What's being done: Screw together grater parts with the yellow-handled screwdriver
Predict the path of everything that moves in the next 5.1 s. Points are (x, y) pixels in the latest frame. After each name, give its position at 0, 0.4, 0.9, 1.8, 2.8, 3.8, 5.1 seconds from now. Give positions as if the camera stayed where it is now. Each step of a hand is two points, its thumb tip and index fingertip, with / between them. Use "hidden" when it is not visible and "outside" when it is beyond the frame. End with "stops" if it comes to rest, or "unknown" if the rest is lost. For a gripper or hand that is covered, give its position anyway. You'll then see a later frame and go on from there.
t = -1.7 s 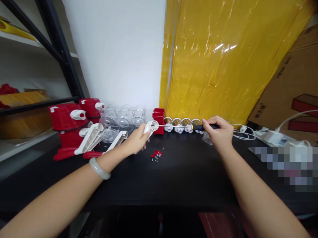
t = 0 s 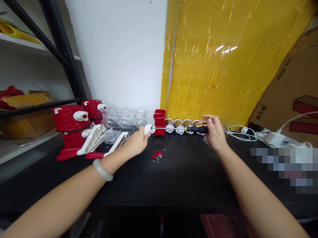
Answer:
white grater crank handle: (147, 132) (149, 135) (147, 133) (145, 135) (146, 128) (147, 130) (137, 128)
left hand: (148, 134)/(146, 134) (148, 138)/(146, 138) (148, 136)/(145, 135) (151, 133)/(148, 134) (151, 130)/(146, 123) (149, 134)/(147, 126) (147, 128)/(140, 121)
right hand: (207, 120)/(203, 118) (195, 127)/(199, 129) (195, 129)/(199, 127) (211, 122)/(205, 123) (219, 128)/(216, 129) (204, 123)/(204, 123) (203, 124)/(205, 128)

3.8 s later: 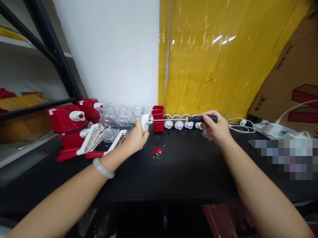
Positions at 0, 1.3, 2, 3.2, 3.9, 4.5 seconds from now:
yellow and black screwdriver: (186, 120) (185, 124) (183, 121) (188, 125) (184, 122) (183, 126)
white grater crank handle: (145, 127) (135, 126) (138, 127) (139, 128) (140, 125) (142, 129)
left hand: (148, 131)/(145, 123) (145, 125)/(138, 118) (142, 126)/(141, 121) (146, 128)/(139, 119) (143, 127)/(140, 120) (143, 130)/(143, 124)
right hand: (202, 116)/(203, 117) (201, 118)/(203, 122) (197, 125)/(201, 119) (207, 112)/(204, 122) (198, 120)/(199, 118) (197, 118)/(200, 129)

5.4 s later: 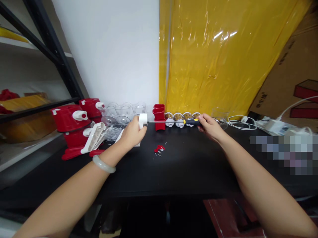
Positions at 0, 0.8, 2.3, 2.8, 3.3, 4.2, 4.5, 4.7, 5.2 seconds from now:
left hand: (144, 127)/(142, 121) (145, 129)/(144, 124) (146, 131)/(146, 126) (147, 131)/(147, 126) (146, 131)/(146, 125) (147, 133)/(148, 128) stops
right hand: (197, 117)/(199, 123) (199, 116)/(200, 121) (200, 116)/(201, 114) (199, 114)/(201, 120) (200, 114)/(201, 121) (205, 111)/(201, 119) (203, 118)/(204, 115) (209, 110)/(201, 117) (210, 112)/(204, 116)

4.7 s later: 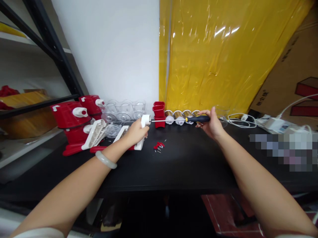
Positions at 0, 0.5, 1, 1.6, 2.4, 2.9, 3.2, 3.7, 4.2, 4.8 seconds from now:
right hand: (208, 108)/(201, 115) (210, 109)/(203, 113) (207, 112)/(206, 112) (213, 108)/(205, 113) (204, 112)/(207, 111) (202, 111)/(202, 114) (205, 118)/(207, 111) (201, 117)/(206, 111) (201, 116)/(204, 113) (204, 117)/(208, 112)

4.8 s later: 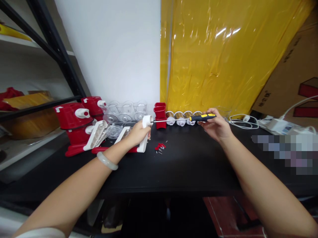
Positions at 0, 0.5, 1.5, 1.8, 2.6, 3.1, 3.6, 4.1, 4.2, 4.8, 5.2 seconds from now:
left hand: (149, 130)/(150, 129) (149, 131)/(150, 129) (149, 130)/(150, 128) (149, 130)/(149, 129) (149, 131)/(150, 129) (151, 132)/(152, 129) (154, 130)/(150, 126) (156, 136)/(155, 129) (155, 138)/(156, 132) (159, 136)/(157, 132) (158, 127)/(153, 123)
right hand: (206, 118)/(210, 113) (207, 117)/(210, 111) (203, 118)/(207, 112) (210, 109)/(203, 116) (202, 114)/(204, 114) (207, 111)/(209, 113) (208, 112)/(210, 113) (205, 113)/(207, 115) (206, 114)/(208, 115) (210, 112)/(212, 115) (211, 111)/(213, 113)

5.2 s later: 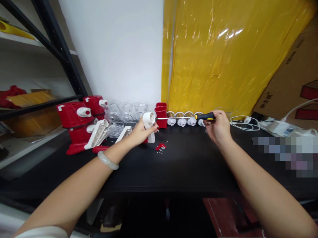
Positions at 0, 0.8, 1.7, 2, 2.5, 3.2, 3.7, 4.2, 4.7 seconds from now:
yellow and black screwdriver: (193, 117) (191, 116) (190, 118) (188, 121) (185, 118) (189, 121) (184, 120) (187, 122) (187, 119)
left hand: (159, 127)/(154, 123) (158, 127)/(153, 122) (149, 130)/(149, 124) stops
right hand: (212, 111)/(214, 114) (212, 111)/(214, 113) (208, 113)/(210, 113) (206, 110)/(206, 125) (198, 121)/(199, 116) (204, 114)/(206, 116) (202, 115)/(201, 117) (202, 113)/(202, 123) (202, 116)/(206, 111)

